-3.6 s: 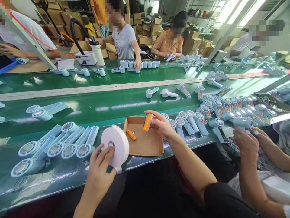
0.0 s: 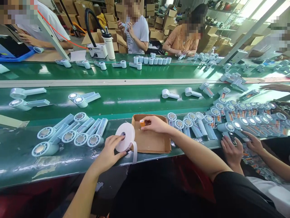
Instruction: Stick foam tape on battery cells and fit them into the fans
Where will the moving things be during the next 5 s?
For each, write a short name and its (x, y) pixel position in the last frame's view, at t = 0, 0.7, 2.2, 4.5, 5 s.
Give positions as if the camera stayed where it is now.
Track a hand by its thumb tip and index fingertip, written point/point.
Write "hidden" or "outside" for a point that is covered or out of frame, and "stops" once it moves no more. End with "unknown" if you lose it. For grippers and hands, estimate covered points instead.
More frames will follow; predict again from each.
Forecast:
white foam tape roll: (125, 137) (129, 140) (140, 130) stops
orange battery cell: (143, 124) (149, 129) (155, 102) hidden hidden
light blue fan housing: hidden hidden (147, 105) (167, 98) (167, 98)
pair of light blue fan housings: (84, 99) (84, 99) (84, 99) (108, 99) (103, 142)
pair of light blue fan housings: (27, 98) (27, 98) (27, 98) (57, 86) (2, 128)
left hand: (122, 149)/(123, 137) (129, 152)/(137, 147) (147, 100)/(148, 102) (73, 92)/(61, 91) (37, 127)/(9, 130)
right hand: (140, 130)/(140, 127) (147, 138)/(144, 133) (157, 103)/(153, 98) (118, 104)/(111, 98) (117, 139)/(106, 137)

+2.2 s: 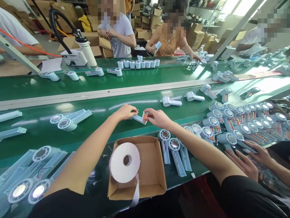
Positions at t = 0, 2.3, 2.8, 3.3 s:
white foam tape roll: (125, 162) (125, 162) (125, 162) (132, 159)
small cardboard tray: (140, 168) (140, 168) (140, 168) (150, 162)
light blue fan housing: (138, 117) (159, 106) stops
pair of light blue fan housings: (70, 119) (83, 118) (71, 194) (67, 199)
pair of light blue fan housings: (10, 124) (3, 115) outside outside
left hand: (136, 114)/(137, 116) (42, 115)/(25, 115) outside (133, 182)/(135, 166)
right hand: (147, 119)/(142, 113) (102, 121)/(93, 115) (98, 176)/(83, 176) (157, 157)/(153, 142)

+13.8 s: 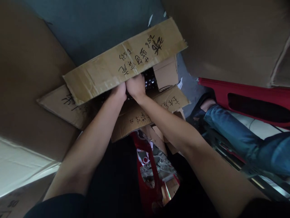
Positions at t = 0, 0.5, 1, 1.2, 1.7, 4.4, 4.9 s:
handful of orange battery cells: hidden (171, 116) (191, 151) (185, 141) (173, 128) hidden hidden
left hand: (127, 69)/(131, 69) (188, 130)/(191, 114) (197, 162)/(203, 157) (192, 146)/(191, 143) (173, 132)/(171, 124) (109, 65)/(114, 64) unknown
right hand: (123, 71)/(123, 74) (164, 129)/(152, 116) (184, 148)/(178, 142) (181, 144)/(176, 140) (180, 139)/(181, 136) (112, 71)/(113, 69) (119, 64)/(120, 65)

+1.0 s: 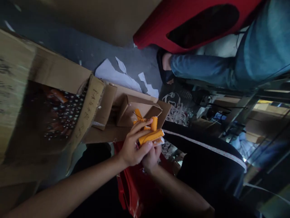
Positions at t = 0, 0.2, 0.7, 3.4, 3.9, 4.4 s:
handful of orange battery cells: (150, 131) (151, 121) (139, 114) hidden hidden hidden
handful of orange battery cells: hidden hidden hidden (64, 117) (43, 121) (140, 127)
left hand: (151, 143)/(158, 132) (152, 124)/(155, 120) (139, 119)/(137, 111) (27, 107)/(34, 101) unknown
right hand: (141, 134)/(140, 129) (149, 126)/(147, 124) (150, 121)/(153, 115) (36, 110)/(40, 105) outside/(17, 105) (145, 130)/(141, 120)

